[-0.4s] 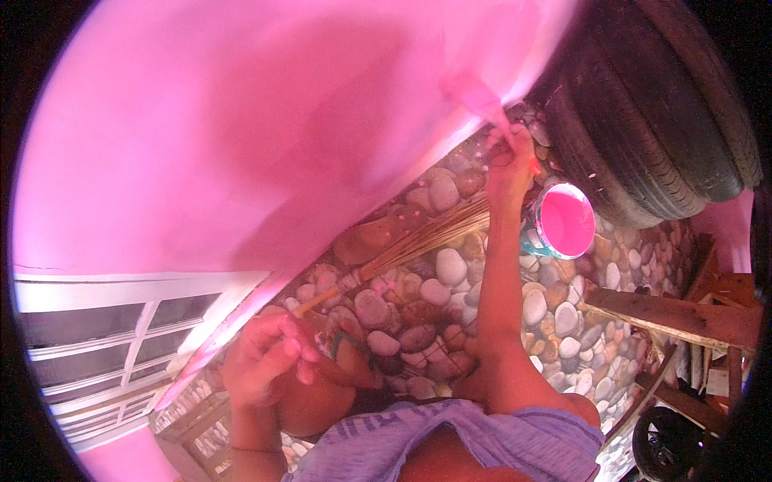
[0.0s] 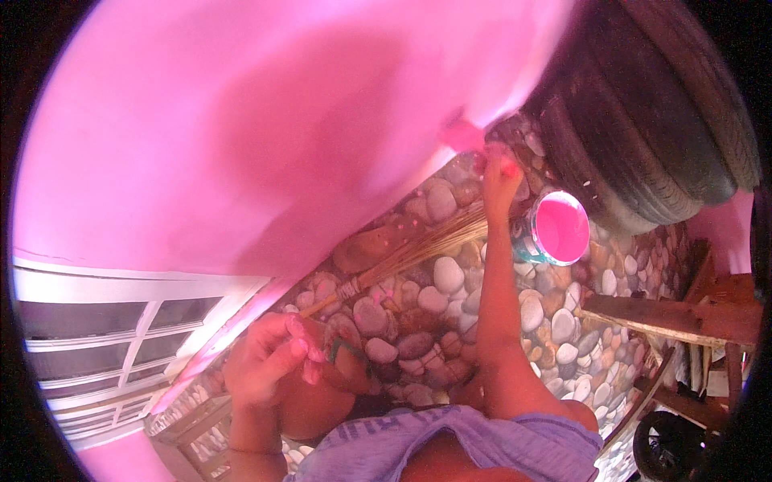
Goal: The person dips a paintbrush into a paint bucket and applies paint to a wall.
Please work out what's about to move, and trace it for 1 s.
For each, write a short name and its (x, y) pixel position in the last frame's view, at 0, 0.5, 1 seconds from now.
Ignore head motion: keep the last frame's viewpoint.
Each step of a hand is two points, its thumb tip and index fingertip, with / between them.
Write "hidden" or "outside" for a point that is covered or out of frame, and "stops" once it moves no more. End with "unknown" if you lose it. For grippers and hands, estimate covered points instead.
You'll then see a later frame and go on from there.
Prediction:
pink-coated paintbrush: (475, 143) (475, 126) (493, 66)
right hand: (490, 147)/(486, 145) (505, 137)/(495, 133) (532, 92)/(516, 90)

